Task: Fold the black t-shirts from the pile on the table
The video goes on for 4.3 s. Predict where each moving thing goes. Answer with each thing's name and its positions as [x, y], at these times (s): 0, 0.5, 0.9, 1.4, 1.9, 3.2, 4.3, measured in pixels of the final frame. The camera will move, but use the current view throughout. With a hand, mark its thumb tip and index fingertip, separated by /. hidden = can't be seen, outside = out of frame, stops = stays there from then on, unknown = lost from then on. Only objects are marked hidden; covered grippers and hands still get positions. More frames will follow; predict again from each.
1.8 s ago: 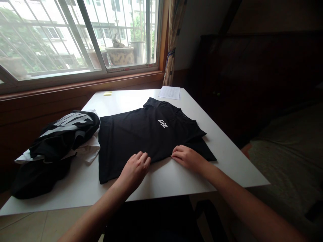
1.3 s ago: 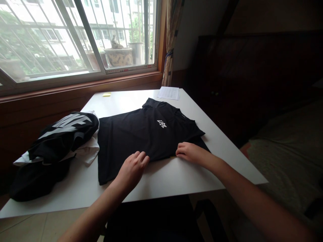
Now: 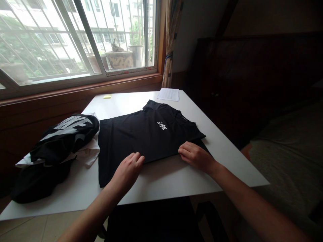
black t-shirt with small white LIFE logo: [146, 136] [147, 137] [147, 137] [147, 140] [147, 142] [149, 144] [152, 147]
left hand: [138, 163]/[141, 167] [128, 170]/[131, 174] [114, 159]/[117, 161] [101, 170]/[107, 171] [84, 187]/[96, 187] [102, 194]/[105, 197] [107, 160]/[109, 155]
right hand: [182, 153]/[178, 155] [184, 158]/[180, 159] [185, 156]/[181, 157] [182, 162]/[180, 165] [183, 163]/[183, 169] [148, 178]/[150, 177] [173, 172]/[176, 174]

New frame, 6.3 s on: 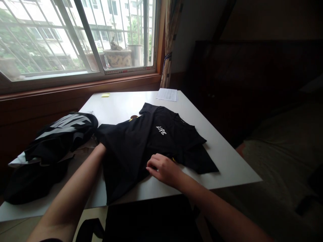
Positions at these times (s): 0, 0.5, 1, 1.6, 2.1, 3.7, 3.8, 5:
black t-shirt with small white LIFE logo: [146, 143] [145, 143] [145, 142] [148, 143] [150, 144] [154, 153] [154, 154] [149, 149]
right hand: [147, 170]/[148, 171] [156, 173]/[158, 176] [179, 161]/[175, 155] [201, 154]/[197, 157] [208, 153]/[204, 156] [205, 148]/[203, 143] [204, 147]/[202, 142] [183, 127]/[182, 121]

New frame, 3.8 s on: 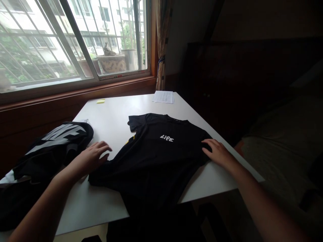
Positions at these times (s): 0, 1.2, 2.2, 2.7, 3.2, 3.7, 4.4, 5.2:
black t-shirt with small white LIFE logo: [153, 159] [148, 155] [131, 152] [131, 153] [133, 152] [135, 150] [136, 151] [145, 147]
left hand: [109, 155]/[112, 153] [123, 130]/[123, 128] [155, 160]/[152, 159] [164, 163]/[163, 161] [165, 164]/[164, 165] [170, 174]/[173, 163] [161, 196]/[162, 194] [112, 190]/[126, 177]
right hand: [204, 149]/[202, 143] [181, 130]/[179, 123] [162, 121]/[162, 121] [168, 127]/[168, 125] [171, 124]/[169, 123] [172, 121]/[170, 121] [171, 128]/[169, 128] [169, 135]/[166, 133]

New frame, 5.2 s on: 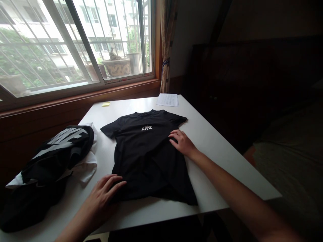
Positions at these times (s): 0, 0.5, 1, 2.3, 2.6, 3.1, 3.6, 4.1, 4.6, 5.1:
black t-shirt with small white LIFE logo: [148, 153] [145, 156] [145, 160] [142, 163] [142, 163] [143, 169] [145, 167] [155, 157] [154, 157] [151, 158]
left hand: [113, 197]/[127, 184] [92, 179]/[93, 169] [87, 207]/[87, 194] [78, 211]/[85, 198] [93, 206]/[94, 191] [89, 217]/[89, 214] [125, 188]/[129, 174] [149, 200]/[154, 182] [122, 157]/[123, 150] [115, 157]/[117, 152]
right hand: [172, 140]/[169, 139] [179, 197]/[177, 188] [185, 195]/[191, 196] [189, 201]/[180, 172] [190, 206]/[185, 185] [188, 168]/[187, 168] [176, 134]/[174, 131] [175, 127]/[175, 122] [152, 164]/[147, 155] [156, 186]/[146, 171]

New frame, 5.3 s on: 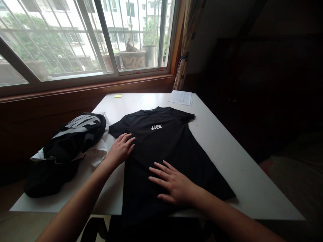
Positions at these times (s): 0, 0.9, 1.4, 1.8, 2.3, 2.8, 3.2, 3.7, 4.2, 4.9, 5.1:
black t-shirt with small white LIFE logo: [159, 155] [154, 156] [152, 155] [153, 155] [153, 157] [153, 157] [151, 156] [154, 155] stops
left hand: [133, 145]/[135, 138] [129, 132]/[130, 125] [133, 130]/[136, 125] [174, 204]/[175, 190] [174, 217]/[171, 213] [171, 228]/[167, 224] [194, 181]/[198, 178] [205, 189]/[210, 184] [206, 196]/[216, 189] [150, 153]/[153, 146] [136, 147]/[137, 139]
right hand: [161, 199]/[150, 179] [181, 164]/[175, 157] [198, 182]/[192, 174] [203, 191]/[209, 198] [191, 134]/[190, 134] [188, 129]/[188, 130] [188, 129]/[188, 130] [191, 127]/[190, 129] [189, 126]/[190, 127] [201, 166]/[203, 160] [205, 169]/[206, 169]

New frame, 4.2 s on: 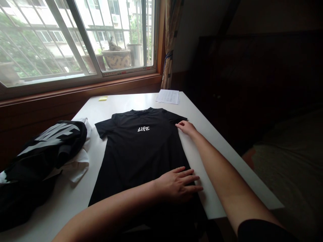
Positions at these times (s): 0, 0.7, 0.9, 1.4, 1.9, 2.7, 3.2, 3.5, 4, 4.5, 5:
black t-shirt with small white LIFE logo: [143, 159] [143, 161] [142, 161] [142, 163] [142, 163] [142, 163] [142, 163] [142, 163] [143, 163] [143, 165] [144, 171]
left hand: [193, 199]/[203, 190] [136, 159]/[139, 151] [121, 154]/[123, 145] [113, 152]/[115, 143] [111, 150]/[113, 141] [116, 156]/[117, 145] [105, 150]/[109, 141] [106, 150]/[109, 141] [124, 137]/[124, 130] [125, 138]/[122, 131] [125, 150]/[125, 140]
right hand: [176, 125]/[178, 126] [188, 167]/[190, 160] [192, 170]/[193, 169] [195, 169]/[194, 168] [176, 168]/[177, 152] [178, 168]/[181, 150] [169, 172]/[168, 154] [169, 172]/[168, 154] [162, 139]/[165, 130] [159, 140]/[162, 131] [164, 155]/[167, 142]

